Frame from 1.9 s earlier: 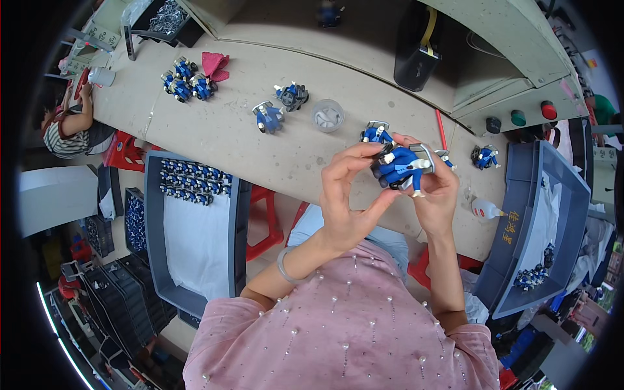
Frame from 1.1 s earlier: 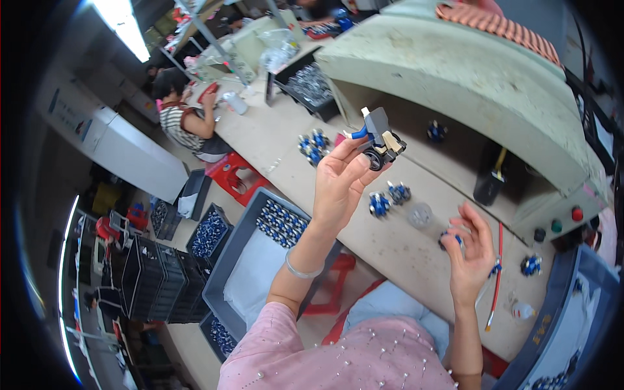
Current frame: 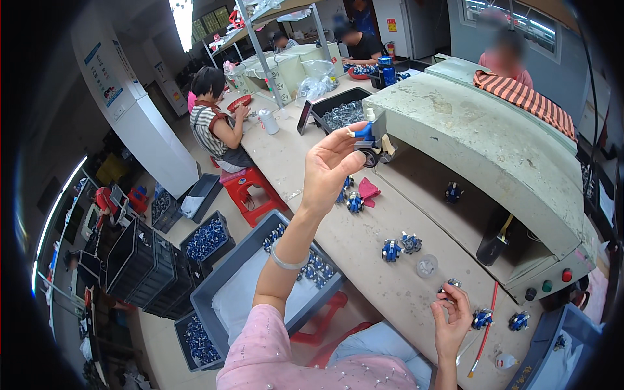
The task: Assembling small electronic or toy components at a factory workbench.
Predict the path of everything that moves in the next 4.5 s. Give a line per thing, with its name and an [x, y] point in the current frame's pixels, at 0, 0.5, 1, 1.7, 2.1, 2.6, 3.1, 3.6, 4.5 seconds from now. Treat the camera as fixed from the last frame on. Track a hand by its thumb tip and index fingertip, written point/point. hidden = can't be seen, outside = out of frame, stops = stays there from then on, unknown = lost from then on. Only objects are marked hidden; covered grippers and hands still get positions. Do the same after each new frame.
blue wheelchair figure toy: [372, 142] [374, 142] [371, 146] [452, 268] [453, 281] [446, 288] [460, 303] [451, 301] [452, 270]
left hand: [363, 155]/[363, 123] [363, 157]/[364, 127] [363, 162]/[364, 132] [440, 256]/[455, 264] [445, 301]/[458, 273] [431, 295]/[438, 265] [442, 321]/[462, 289] [440, 321]/[453, 292] [434, 269]/[434, 255]

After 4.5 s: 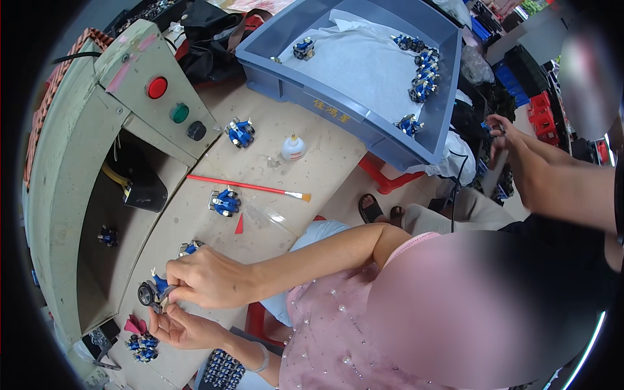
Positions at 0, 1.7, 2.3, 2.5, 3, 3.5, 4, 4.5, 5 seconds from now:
blue wheelchair figure toy: [156, 291] [172, 287] [175, 289] [174, 284] [189, 268] [186, 279] [187, 278] [178, 287] [182, 284]
left hand: [163, 308]/[151, 304] [170, 305]/[164, 304] [172, 308]/[167, 305] [173, 304]/[168, 300] [198, 289]/[188, 291] [193, 296]/[183, 296] [188, 298]/[188, 294] [189, 303]/[171, 304] [200, 292]/[163, 300]
right hand: [179, 297]/[183, 284] [189, 303]/[169, 271] [190, 305]/[174, 274] [190, 300]/[174, 269] [202, 287]/[180, 256] [201, 290]/[179, 263] [198, 287]/[181, 263] [197, 287]/[171, 267] [198, 284]/[177, 260]

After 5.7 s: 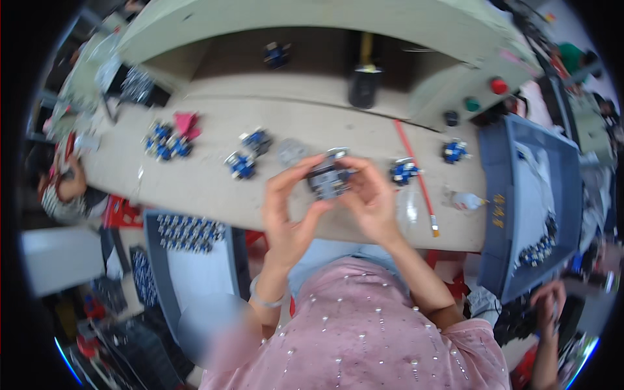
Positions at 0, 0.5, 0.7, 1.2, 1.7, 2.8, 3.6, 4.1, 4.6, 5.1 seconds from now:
blue wheelchair figure toy: [329, 180] [313, 177] [303, 168] [346, 153] [310, 172] [307, 180] [294, 182] [298, 177] [295, 185] [298, 189]
left hand: [337, 202]/[306, 165] [311, 189]/[298, 152] [302, 178]/[295, 149] [347, 171]/[321, 139] [311, 191]/[298, 152] [321, 205]/[301, 163] [307, 205]/[290, 164] [288, 192]/[299, 163] [268, 180]/[300, 168] [274, 184]/[311, 176]
right hand: [339, 195]/[342, 159] [384, 192]/[397, 140] [478, 166]/[489, 133] [377, 173]/[381, 149] [333, 162]/[336, 149] [317, 187]/[317, 163] [312, 169]/[309, 158] [309, 159]/[305, 148] [314, 171]/[298, 161] [318, 166]/[301, 160]

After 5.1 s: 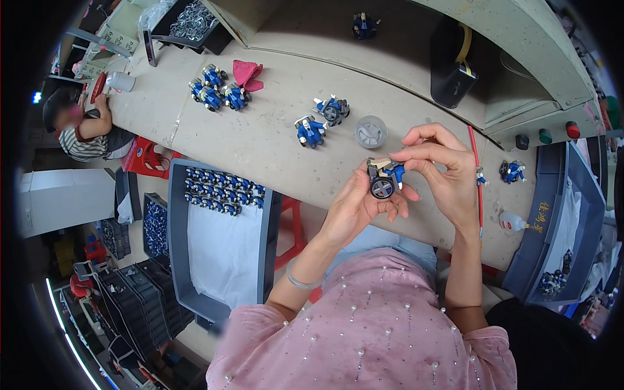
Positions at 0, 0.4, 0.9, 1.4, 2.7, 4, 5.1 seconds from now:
blue wheelchair figure toy: [385, 176] [386, 176] [367, 162] [358, 159] [374, 153] [382, 156] [388, 158]
blue wheelchair figure toy: hidden hidden [415, 154] [423, 156] [437, 152] [436, 155] [439, 159]
left hand: [359, 165]/[396, 166] [381, 181]/[388, 171] [365, 171]/[368, 154] [366, 170]/[352, 148] [387, 176]/[364, 145] [397, 178]/[370, 151] [402, 183]/[377, 150]
right hand: [412, 159]/[399, 148] [411, 160]/[399, 150] [436, 144]/[443, 123] [410, 155]/[439, 137] [459, 148]/[426, 130] [456, 150]/[424, 133] [461, 154]/[426, 135]

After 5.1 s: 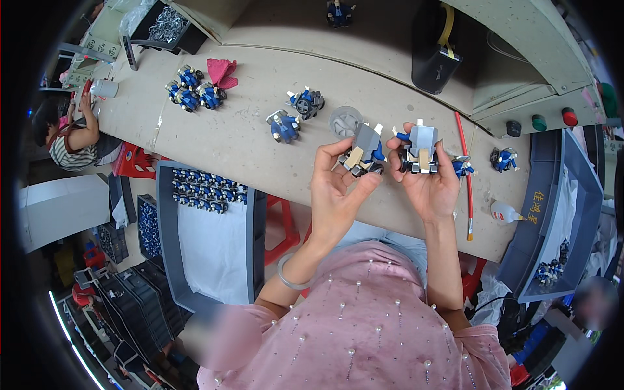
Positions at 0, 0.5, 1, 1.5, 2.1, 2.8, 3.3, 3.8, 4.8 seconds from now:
blue wheelchair figure toy: [363, 151] [366, 153] [370, 154] [374, 156] [372, 157] [378, 159] [394, 171] [385, 199] [389, 200]
blue wheelchair figure toy: [419, 149] [429, 141] [435, 140] [431, 141] [425, 144] [413, 154] stops
right hand: [444, 143]/[405, 124] [456, 141]/[420, 119] [461, 147]/[435, 120] [460, 150]/[431, 121] [444, 167]/[429, 120] [401, 166]/[421, 137] [430, 176]/[435, 151] [411, 212]/[410, 199] [420, 207]/[409, 201]

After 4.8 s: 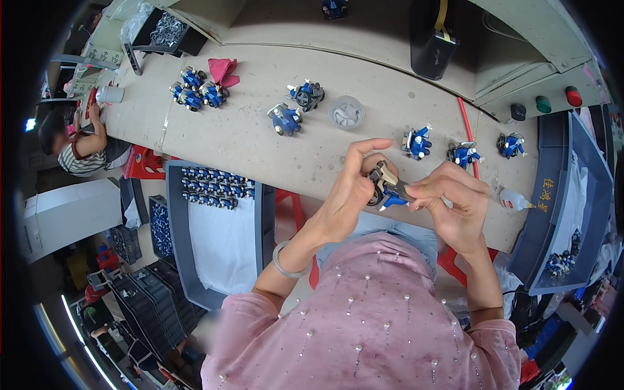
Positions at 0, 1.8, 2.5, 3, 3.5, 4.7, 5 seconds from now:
left hand: [368, 179]/[392, 146] [393, 203]/[385, 148] [404, 213]/[398, 160] [395, 206]/[391, 156] [385, 198]/[383, 163] [412, 223]/[389, 159] [406, 229]/[386, 160]
right hand: [423, 193]/[410, 188] [407, 198]/[408, 184] [412, 198]/[408, 196] [413, 201]/[406, 192] [408, 201]/[399, 193] [397, 206]/[403, 190] [396, 207]/[401, 192]

